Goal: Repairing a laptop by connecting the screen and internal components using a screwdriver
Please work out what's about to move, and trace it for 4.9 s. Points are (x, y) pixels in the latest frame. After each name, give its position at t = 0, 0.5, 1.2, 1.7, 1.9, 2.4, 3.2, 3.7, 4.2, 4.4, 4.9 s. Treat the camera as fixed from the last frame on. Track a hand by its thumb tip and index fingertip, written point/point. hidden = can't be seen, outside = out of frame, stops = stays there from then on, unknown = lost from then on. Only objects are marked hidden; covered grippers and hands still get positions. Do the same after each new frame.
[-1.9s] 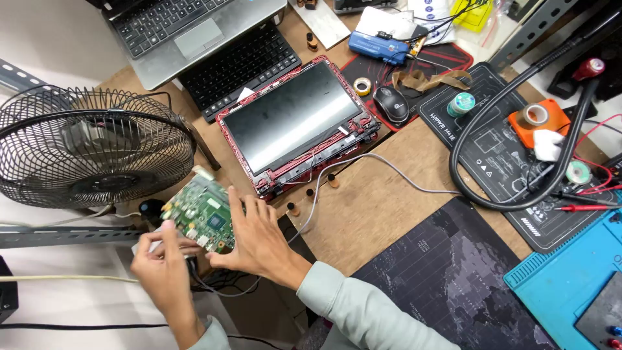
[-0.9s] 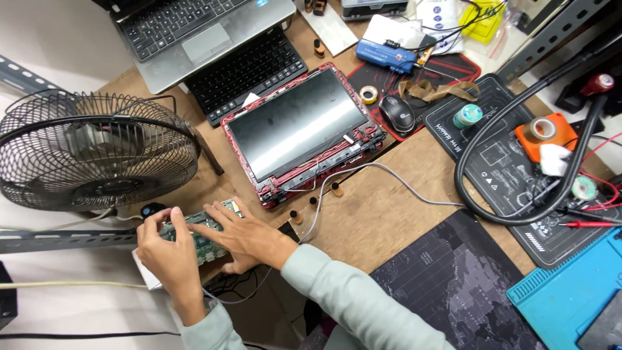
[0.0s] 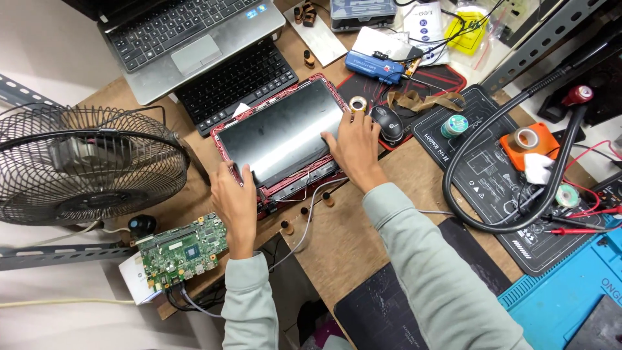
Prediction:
laptop screen in red frame: (284, 135) (286, 137) (291, 119) (432, 195) (491, 251) outside outside outside outside stops
left hand: (244, 167)/(232, 163) (238, 162)/(224, 156) (234, 148)/(223, 147) (358, 175)/(350, 167) (427, 212)/(420, 200) (502, 298)/(499, 285) (497, 331)/(490, 323) (508, 319)/(501, 319) (507, 321)/(493, 313) (508, 319)/(495, 301) outside/(620, 319)
right hand: (322, 138)/(347, 119) (319, 138)/(350, 112) (353, 107)/(374, 98) (507, 230)/(521, 241) (561, 307)/(565, 330) outside outside outside outside outside outside

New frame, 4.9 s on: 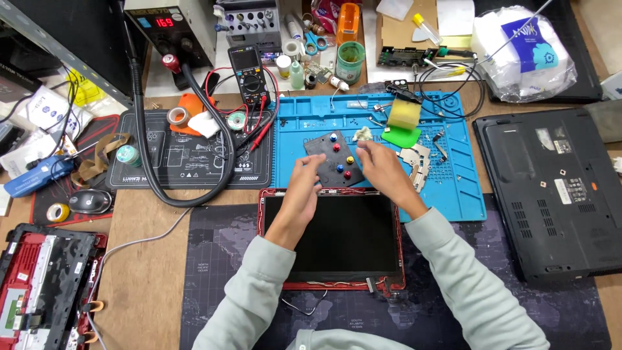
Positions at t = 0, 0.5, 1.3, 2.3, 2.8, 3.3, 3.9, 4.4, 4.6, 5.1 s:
laptop screen in red frame: (331, 239) (331, 239) (331, 239) (331, 239) (331, 239) (331, 239) (331, 239) (331, 239) (331, 240) (311, 205)
dark gray plate with colored knobs: (333, 160) (333, 160) (357, 144) (198, 168) (179, 165) (177, 157) (181, 161) stops
left hand: (325, 154)/(316, 156) (324, 151)/(300, 159) (361, 137)/(346, 124) (186, 175)/(186, 166) (165, 169)/(159, 160) (159, 167)/(150, 154) (270, 181)/(267, 181) (333, 205)/(328, 188) (342, 208)/(333, 189) (303, 163)/(294, 164)
right hand: (359, 149)/(357, 145) (355, 148)/(352, 145) (365, 150)/(361, 143) (204, 196)/(192, 169) (182, 192)/(176, 167) (184, 188)/(181, 168) (269, 176)/(271, 172) (342, 178)/(347, 184) (344, 181)/(346, 185) (398, 155)/(394, 151)

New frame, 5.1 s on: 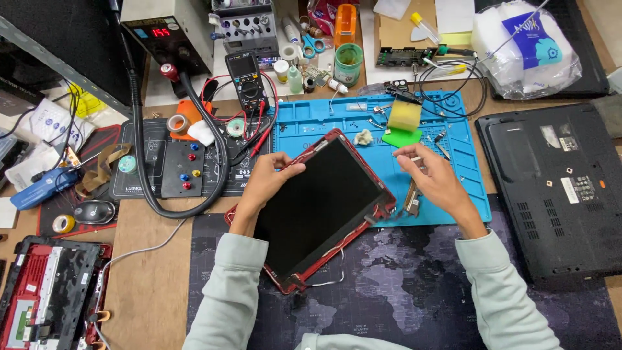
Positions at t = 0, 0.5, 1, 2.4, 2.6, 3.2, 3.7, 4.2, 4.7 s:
black precision screwdriver with blue cap: hidden hidden hidden (215, 37) (212, 35) (269, 43) (397, 126) (387, 136) (386, 136)
left hand: (304, 167)/(295, 169) (286, 173)/(275, 173) (283, 181)/(270, 194) (257, 126)/(254, 123) (255, 125)/(253, 122) (260, 127)/(258, 125) (270, 130)/(267, 133) (332, 160)/(333, 159) (366, 144)/(376, 138)
right hand: (400, 157)/(396, 154) (384, 165)/(377, 155) (377, 154)/(373, 147) (217, 48)/(216, 29) (207, 38)/(208, 29) (267, 43)/(267, 35) (407, 120)/(430, 104) (395, 129)/(408, 116) (395, 129)/(405, 116)

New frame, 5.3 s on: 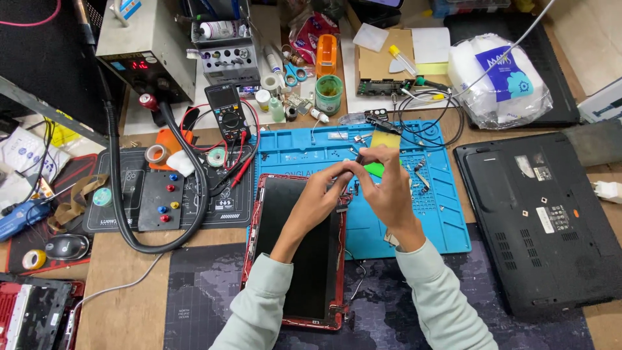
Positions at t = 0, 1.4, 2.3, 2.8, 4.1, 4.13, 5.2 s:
left hand: (350, 174)/(364, 172) (354, 170)/(372, 161) (353, 172)/(372, 163) (350, 172)/(369, 170) (351, 176)/(367, 181) stops
right hand: (351, 165)/(367, 154) (361, 155)/(377, 142) (358, 158)/(376, 145) (356, 164)/(374, 154) (352, 164)/(373, 156) (352, 163)/(372, 156) (350, 172)/(362, 162)

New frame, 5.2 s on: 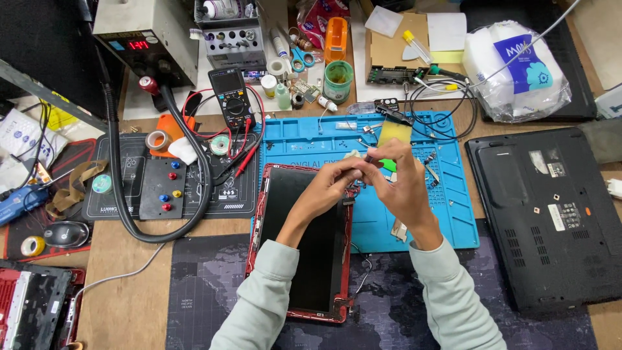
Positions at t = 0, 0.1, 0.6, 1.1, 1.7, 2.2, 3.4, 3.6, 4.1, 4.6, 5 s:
black precision screwdriver with blue cap: (363, 165) (364, 164) (361, 163) (367, 163) (361, 166) (403, 154) (402, 134) (405, 135) (368, 148) (360, 150) (350, 147)
left hand: (361, 172)/(377, 174) (363, 172)/(375, 174) (373, 176)/(369, 162) (365, 167)/(368, 166) (366, 174)/(355, 164) (321, 185)/(323, 176) (277, 124)/(275, 124) (274, 124)/(274, 123) (269, 128)/(271, 129) (329, 160)/(338, 155) (345, 153)/(358, 149)
right hand: (360, 164)/(375, 155) (364, 162)/(373, 151) (368, 160)/(376, 146) (373, 159)/(379, 146) (355, 172)/(359, 152) (406, 150)/(449, 133) (404, 133)/(444, 125) (407, 134)/(444, 128) (368, 146)/(388, 129) (362, 149)/(378, 133) (342, 142)/(360, 129)

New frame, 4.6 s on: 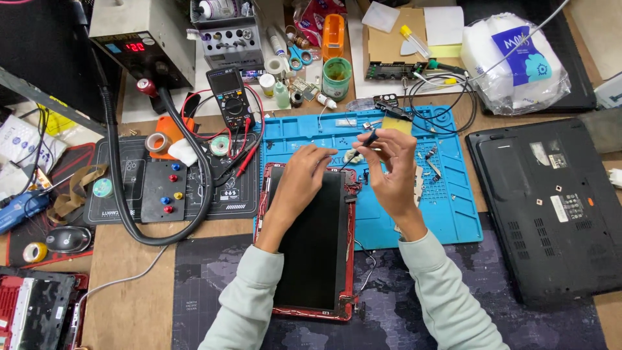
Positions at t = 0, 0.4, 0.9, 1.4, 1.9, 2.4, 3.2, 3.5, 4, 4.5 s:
black precision screwdriver with blue cap: (361, 148) (350, 145) (343, 141) (344, 145) (348, 143) (349, 144) (349, 149) (378, 146) (401, 154) (387, 141)
left hand: (330, 158)/(338, 153) (346, 151)/(358, 147) (351, 149)/(348, 147) (353, 151)/(360, 144) (352, 148)/(355, 144) (351, 149)/(352, 145) (349, 168)/(331, 154) (324, 178)/(323, 172) (323, 180)/(324, 174) (292, 162)/(293, 159)
right hand: (362, 146)/(379, 130) (342, 140)/(360, 126) (347, 135)/(347, 125) (348, 137)/(353, 129) (351, 138)/(354, 126) (354, 135)/(359, 124) (354, 144)/(354, 126) (379, 147)/(400, 129) (406, 153)/(439, 143) (388, 142)/(418, 129)

